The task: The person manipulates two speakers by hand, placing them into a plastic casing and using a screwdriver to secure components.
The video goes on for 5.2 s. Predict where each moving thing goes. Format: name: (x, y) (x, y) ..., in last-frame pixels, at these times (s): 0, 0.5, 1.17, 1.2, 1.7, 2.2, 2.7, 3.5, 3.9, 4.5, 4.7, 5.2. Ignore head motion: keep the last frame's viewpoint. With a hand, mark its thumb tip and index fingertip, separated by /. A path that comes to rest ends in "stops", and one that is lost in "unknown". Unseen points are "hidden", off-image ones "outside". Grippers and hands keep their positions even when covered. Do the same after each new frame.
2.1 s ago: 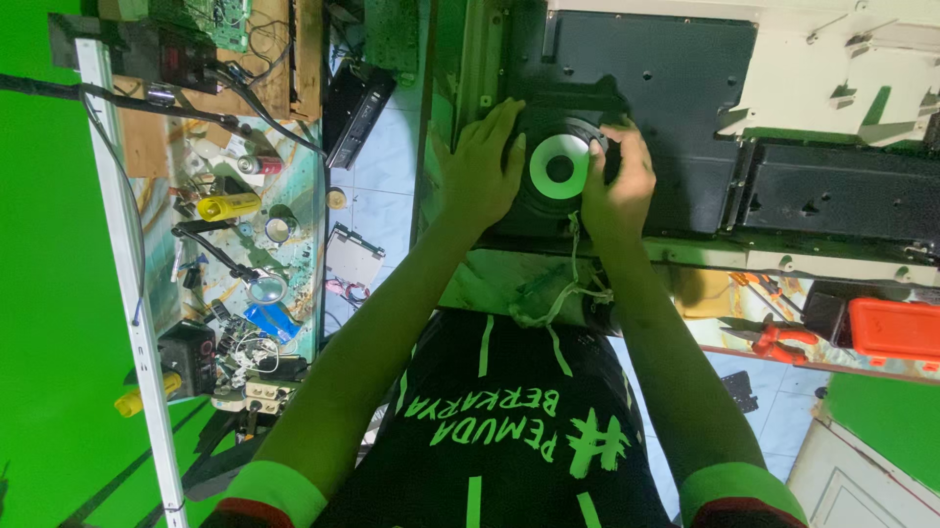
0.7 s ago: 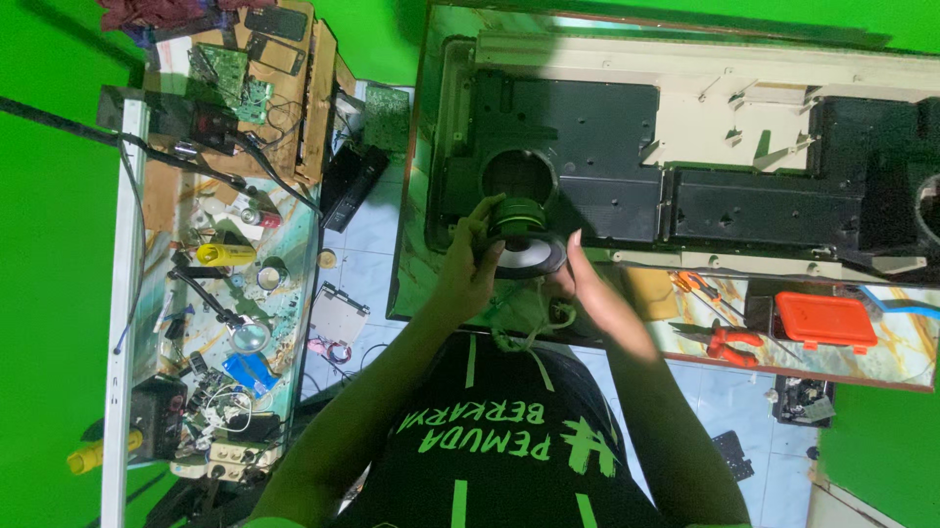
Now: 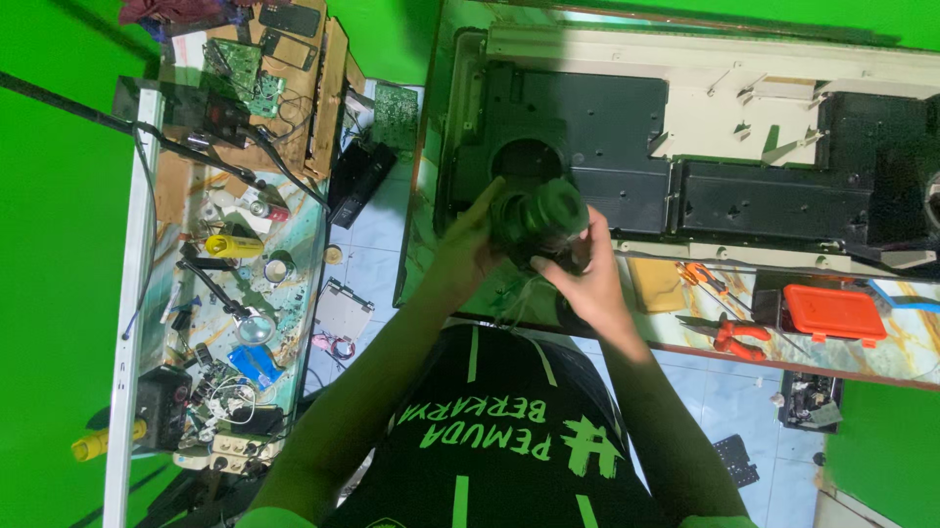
small round speaker with silver cone: (538, 223) (524, 232) (512, 239) (511, 239) (509, 242) (509, 256) (498, 247) (455, 271) (454, 273) (453, 263) stops
larger speaker with white cone and wires: (582, 300) (582, 300) (582, 300) (582, 300) (582, 300) (582, 300) (582, 300) (582, 300) (582, 300) (582, 300) (600, 296) (600, 294)
left hand: (493, 217)/(501, 178) (481, 217)/(497, 197) (469, 224)/(485, 203) (468, 224)/(484, 202) (473, 218)/(489, 201) (482, 216)/(497, 212) (482, 239)/(497, 236) (442, 260)/(444, 266) (446, 262)/(446, 246) (447, 259)/(427, 230) (529, 281)/(531, 262) (569, 287)/(554, 264)
right hand: (539, 264)/(566, 208) (524, 268)/(560, 205) (511, 277)/(541, 207) (511, 276)/(540, 207) (540, 249)/(536, 237) (552, 256)/(534, 256) (487, 291)/(499, 267) (482, 287)/(487, 273) (483, 294)/(486, 283) (528, 295)/(532, 276) (568, 292)/(573, 279) (601, 294)/(619, 279)

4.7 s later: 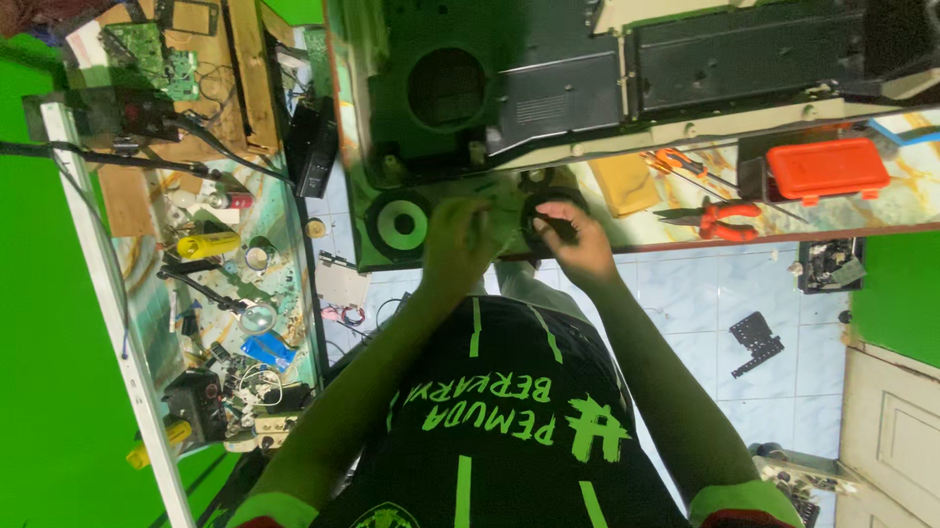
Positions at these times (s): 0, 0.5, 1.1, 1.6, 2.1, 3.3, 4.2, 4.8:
larger speaker with white cone and wires: (555, 220) (551, 215) (579, 217) (587, 216) (536, 201) (454, 117) stops
left hand: (488, 224)/(484, 204) (542, 218)/(522, 198) (559, 255)/(545, 228) (563, 260)/(541, 213) (497, 189)/(518, 203) (423, 121)/(419, 113) (430, 125)/(411, 100) (427, 122)/(411, 110)
right hand: (538, 225)/(540, 209) (579, 216)/(595, 195) (575, 230)/(605, 204) (569, 234)/(609, 181) (534, 248)/(594, 154) (489, 112)/(494, 105) (489, 128)/(509, 93) (470, 166)/(497, 99)

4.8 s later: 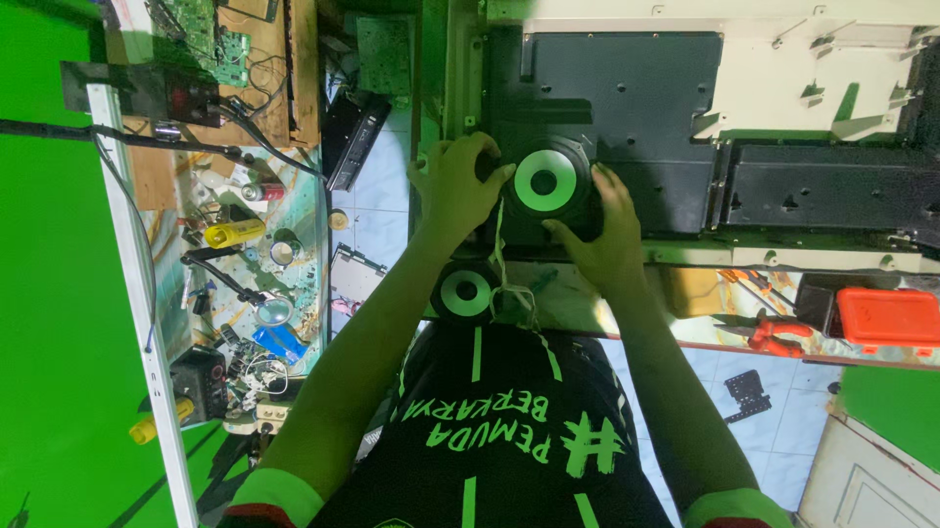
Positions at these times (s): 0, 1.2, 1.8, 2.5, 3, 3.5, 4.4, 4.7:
left hand: (511, 170)/(495, 154) (519, 171)/(496, 172) (517, 177)/(499, 151) (510, 181)/(498, 158) (505, 179)/(491, 147) (510, 165)/(490, 144) (517, 158)/(494, 130) (517, 159)/(497, 139)
right hand: (548, 226)/(595, 168) (538, 229)/(602, 158) (548, 223)/(595, 146) (543, 223)/(592, 133) (538, 223)/(583, 133) (552, 163)/(558, 123) (534, 142)/(545, 118) (537, 140)/(550, 115)

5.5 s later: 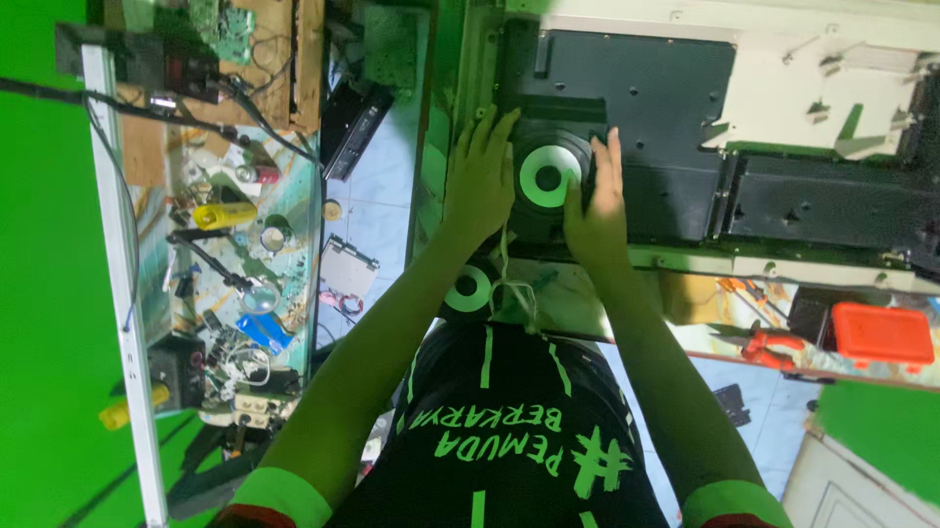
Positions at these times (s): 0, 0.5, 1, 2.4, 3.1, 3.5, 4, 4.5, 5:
larger speaker with white cone and wires: (551, 176) (551, 160) (562, 164) (587, 209) (560, 162) (561, 162) (566, 167) stops
left hand: (506, 150)/(512, 113) (518, 152)/(507, 132) (534, 153)/(520, 138) (513, 219)/(523, 211) (507, 170)/(499, 173) (522, 189)/(505, 154) (525, 193)/(518, 138) stops
right hand: (573, 175)/(596, 141) (579, 156)/(605, 146) (617, 154)/(623, 152) (585, 247)/(590, 169) (561, 194)/(577, 118) (551, 198)/(589, 122) (540, 202)/(580, 145) (541, 206)/(594, 145) (540, 206)/(601, 140)

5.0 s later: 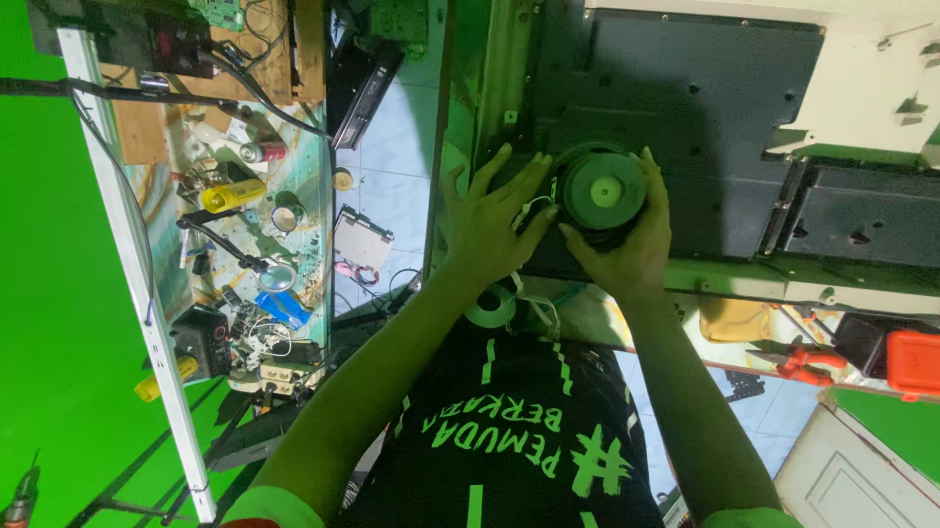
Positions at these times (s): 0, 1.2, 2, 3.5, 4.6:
right hand: (567, 227)/(644, 163) (635, 235)/(648, 166) (631, 233)/(683, 170) (576, 227)/(642, 166) (564, 221)/(638, 155)

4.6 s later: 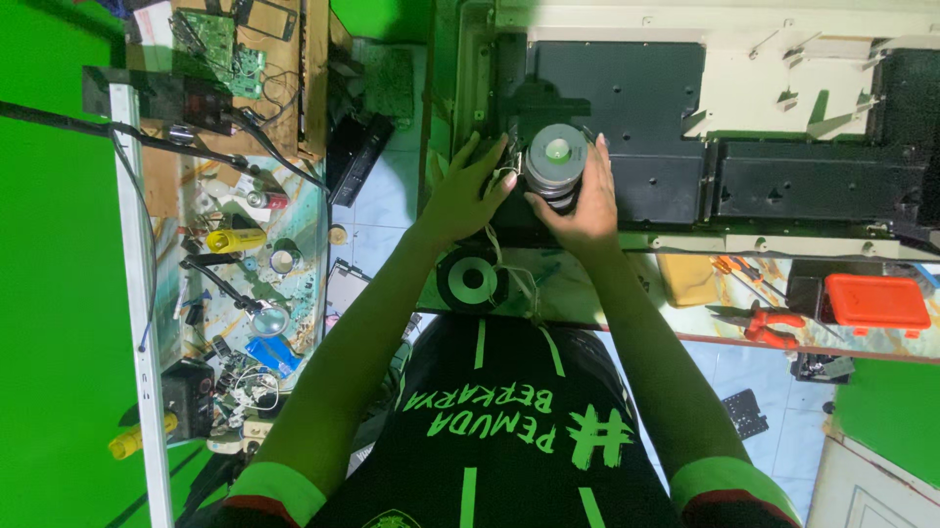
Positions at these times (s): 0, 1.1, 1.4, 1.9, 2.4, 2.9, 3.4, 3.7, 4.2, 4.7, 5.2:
larger speaker with white cone and wires: (555, 161) (551, 162) (550, 163) (548, 162) (550, 164) (570, 197) (559, 251) (545, 267) (547, 281) (568, 285) (565, 274)
left hand: (513, 181)/(505, 138) (514, 184)/(502, 135) (513, 183)/(501, 136) (508, 181)/(499, 138) (505, 185)/(507, 144) (522, 223)/(523, 210) (513, 232)/(515, 227) (501, 249)/(496, 240) (525, 286)/(518, 253) (551, 290)/(535, 270) (557, 292)/(542, 268)
right hand: (533, 198)/(584, 137) (528, 200)/(579, 138) (527, 198)/(579, 137) (525, 198)/(580, 139) (527, 201)/(574, 140) (575, 207)/(585, 181) (575, 240)/(576, 253) (558, 258)/(569, 287) (562, 274)/(571, 304) (590, 274)/(599, 301) (600, 247)/(589, 247)

